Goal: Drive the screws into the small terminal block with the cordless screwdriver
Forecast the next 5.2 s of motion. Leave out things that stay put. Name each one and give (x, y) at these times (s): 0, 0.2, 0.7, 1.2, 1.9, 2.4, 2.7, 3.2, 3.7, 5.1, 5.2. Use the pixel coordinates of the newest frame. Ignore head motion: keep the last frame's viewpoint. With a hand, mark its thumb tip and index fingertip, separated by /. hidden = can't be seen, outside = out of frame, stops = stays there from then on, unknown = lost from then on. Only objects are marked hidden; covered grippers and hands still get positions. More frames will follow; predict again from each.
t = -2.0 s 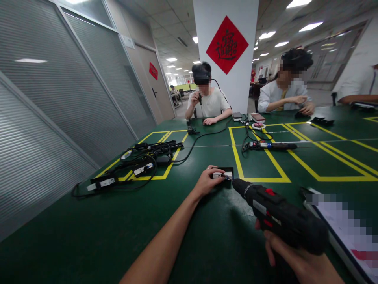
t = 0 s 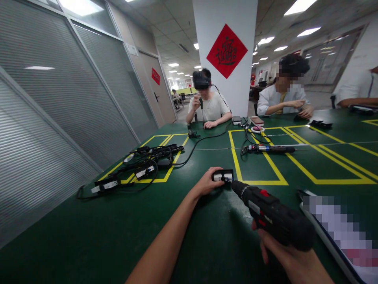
black and red cordless screwdriver: (272, 212) (271, 206) (271, 205) (271, 205) (266, 207) (268, 205) stops
right hand: (262, 226)/(264, 256) (263, 219)/(267, 249) (260, 218)/(258, 220) (258, 219)/(256, 216) (253, 220)/(253, 220) (257, 219)/(253, 217) (259, 218)/(264, 249) (260, 219)/(266, 250) (259, 219)/(265, 248) (260, 219)/(258, 227) (261, 219)/(257, 220)

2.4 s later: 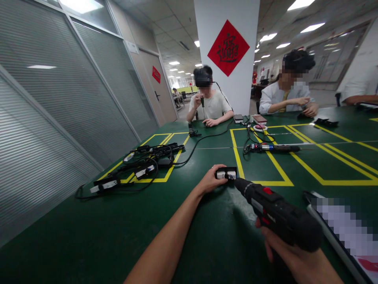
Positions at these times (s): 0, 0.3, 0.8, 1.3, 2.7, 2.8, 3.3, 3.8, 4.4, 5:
right hand: (264, 225)/(260, 223) (267, 224)/(274, 260) (268, 226)/(276, 260) (267, 225)/(275, 258) (269, 225)/(265, 234) (269, 225)/(264, 226) (266, 224)/(262, 220) (262, 223)/(259, 218) (263, 223)/(266, 203) (261, 225)/(262, 222)

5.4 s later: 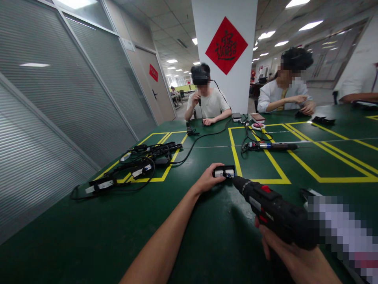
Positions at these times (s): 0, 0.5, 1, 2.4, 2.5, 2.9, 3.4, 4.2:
right hand: (256, 223)/(258, 215) (255, 223)/(257, 222) (255, 224)/(256, 223) (264, 224)/(271, 256) (264, 223)/(270, 255) (266, 224)/(270, 254) (264, 224)/(261, 229) (254, 227)/(254, 225)

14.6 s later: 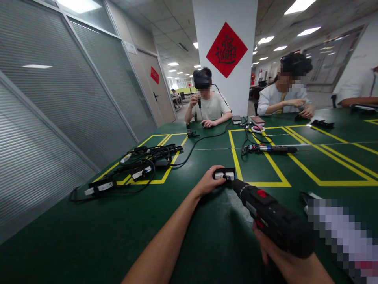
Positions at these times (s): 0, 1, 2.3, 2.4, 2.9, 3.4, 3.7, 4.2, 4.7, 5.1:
right hand: (256, 229)/(256, 225) (257, 229)/(257, 226) (251, 231)/(250, 232) (252, 233)/(249, 230) (254, 230)/(249, 219) (253, 228)/(251, 223) (255, 230)/(253, 220) (257, 230)/(252, 218) (258, 230)/(251, 223) (258, 229)/(255, 218)

